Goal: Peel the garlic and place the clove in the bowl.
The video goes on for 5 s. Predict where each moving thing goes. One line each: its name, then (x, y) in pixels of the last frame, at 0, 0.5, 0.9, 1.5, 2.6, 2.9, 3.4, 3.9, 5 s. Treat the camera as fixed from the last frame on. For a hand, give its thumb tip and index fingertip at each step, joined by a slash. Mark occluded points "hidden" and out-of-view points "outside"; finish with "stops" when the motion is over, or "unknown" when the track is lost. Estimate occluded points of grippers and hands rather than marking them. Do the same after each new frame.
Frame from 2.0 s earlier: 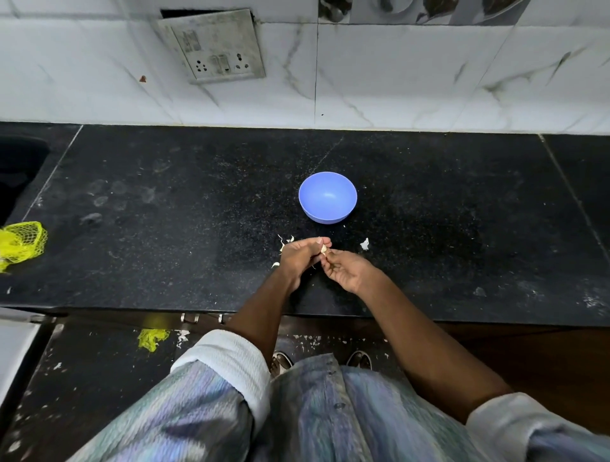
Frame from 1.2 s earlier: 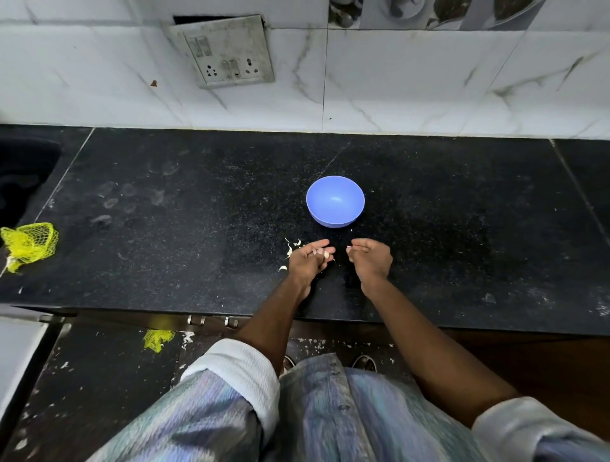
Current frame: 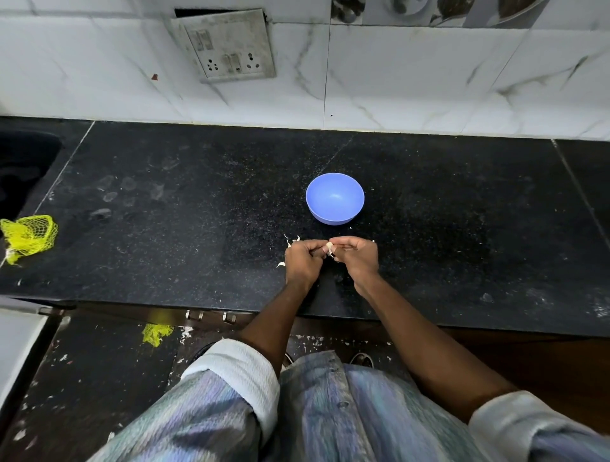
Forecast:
small cluster of garlic cloves: (330, 248) (328, 247) (328, 249) (329, 250) (319, 251) (316, 250) (313, 251) (311, 251) (313, 246)
left hand: (325, 250)/(328, 244) (323, 248)/(324, 256) (325, 249)/(322, 260) (322, 252)/(324, 259) (321, 255)/(320, 248) (313, 256)/(318, 251) (312, 255)/(311, 250) (304, 256)/(306, 250) (305, 252)/(314, 248)
right hand: (330, 248)/(331, 242) (328, 251)/(329, 245) (329, 252)/(330, 247) (330, 250)/(330, 247) (321, 253)/(321, 248) (322, 252)/(319, 246) (311, 254)/(311, 245) (314, 256)/(313, 250) (318, 253)/(317, 247)

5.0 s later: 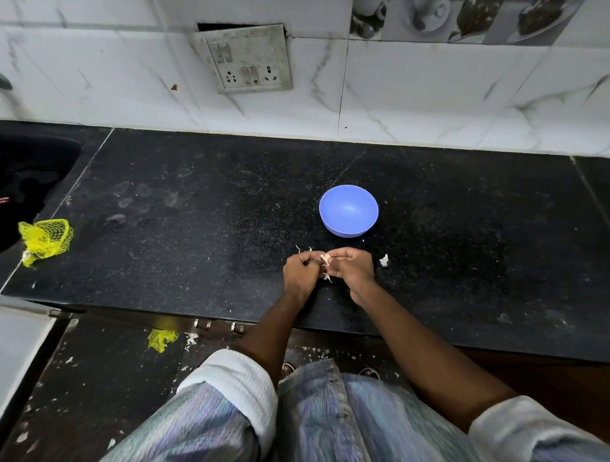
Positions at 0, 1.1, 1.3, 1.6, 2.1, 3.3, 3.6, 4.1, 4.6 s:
left hand: (317, 263)/(326, 260) (306, 266)/(317, 259) (305, 268)/(315, 259) (327, 262)/(325, 259) (324, 262)/(322, 262) (293, 269)/(298, 260) (295, 270)/(294, 257) (296, 267)/(303, 260) (296, 263)/(296, 256)
right hand: (330, 265)/(329, 259) (333, 266)/(328, 261) (332, 265)/(330, 257) (325, 264)/(327, 260) (326, 271)/(325, 267) (330, 272)/(332, 266) (324, 278)/(319, 267) (328, 271)/(319, 263) (332, 266)/(326, 262)

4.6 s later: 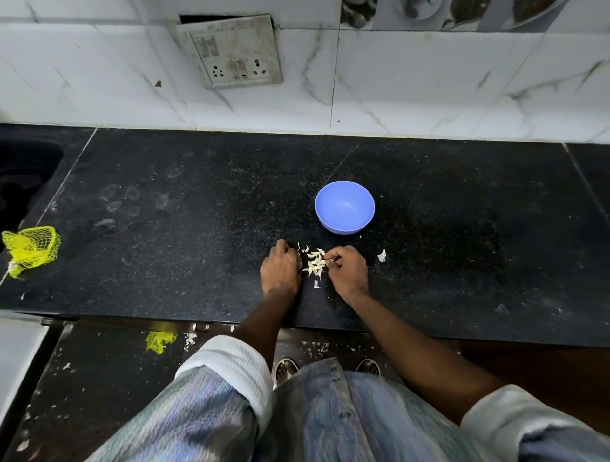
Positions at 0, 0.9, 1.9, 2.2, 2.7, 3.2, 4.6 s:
white garlic clove: hidden hidden hidden hidden hidden (317, 254) (339, 256)
left hand: (293, 262)/(293, 256) (335, 263)/(336, 256) (311, 259)/(314, 256) (298, 258)/(302, 255) (299, 258)/(297, 255) (307, 260)/(318, 253) (334, 260)/(341, 253)
right hand: (331, 264)/(325, 261) (336, 262)/(339, 257) (328, 262)/(324, 265) (333, 263)/(326, 261) (322, 269)/(317, 261) (327, 255)/(324, 254) (363, 267)/(355, 253)

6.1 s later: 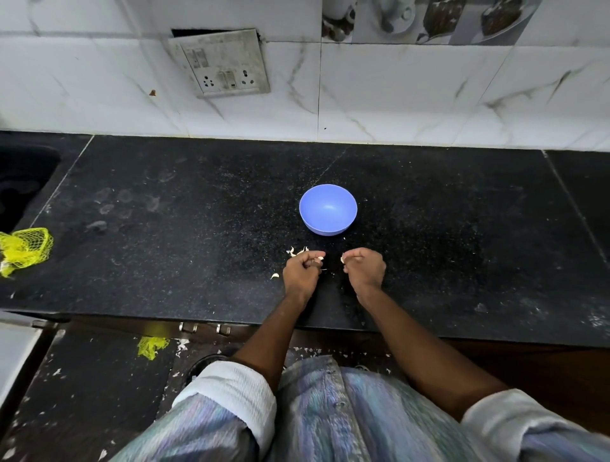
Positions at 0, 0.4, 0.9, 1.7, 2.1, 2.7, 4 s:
white garlic clove: (320, 259) (307, 253) (306, 252) (320, 258) (325, 259) stops
left hand: (316, 265)/(324, 258) (299, 257)/(304, 249) (303, 257)/(308, 250) (316, 265)/(319, 257) (320, 264)/(324, 257) stops
right hand: (348, 263)/(342, 258) (326, 273)/(318, 265) (330, 273)/(321, 263) (332, 263)/(327, 256) (332, 262)/(327, 262) (336, 260)/(330, 261) (334, 264)/(337, 264)

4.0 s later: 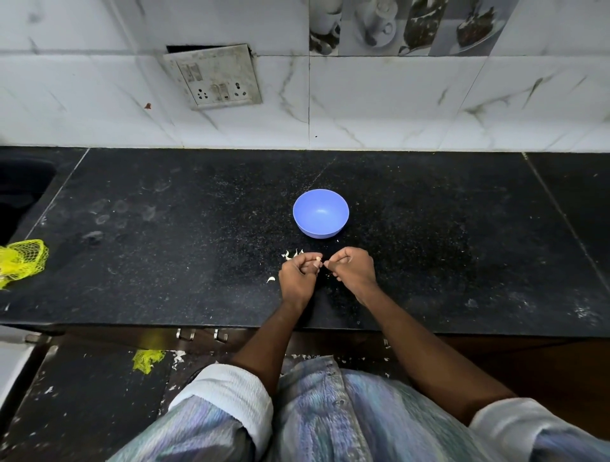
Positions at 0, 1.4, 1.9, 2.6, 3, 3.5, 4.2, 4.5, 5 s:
right hand: (328, 265)/(331, 265) (332, 265)/(327, 266) (329, 266)/(326, 266) (330, 258)/(325, 257) (329, 259)/(326, 257) (328, 260)/(327, 260) (329, 258)/(326, 257) (324, 259)/(320, 256) (323, 258)/(320, 256)

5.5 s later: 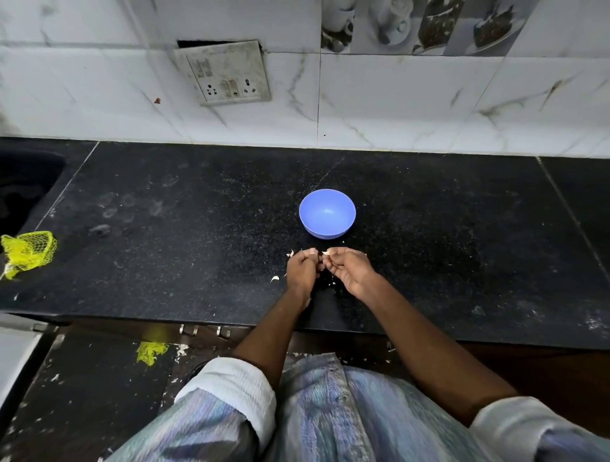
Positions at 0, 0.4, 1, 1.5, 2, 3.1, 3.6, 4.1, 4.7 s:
left hand: (316, 257)/(324, 261) (320, 266)/(325, 260) (325, 258)/(326, 256) (322, 255)/(326, 253) (327, 254)/(331, 251) (328, 254)/(330, 253) (330, 251)/(330, 250) (324, 252)/(329, 252) (325, 252)/(327, 253)

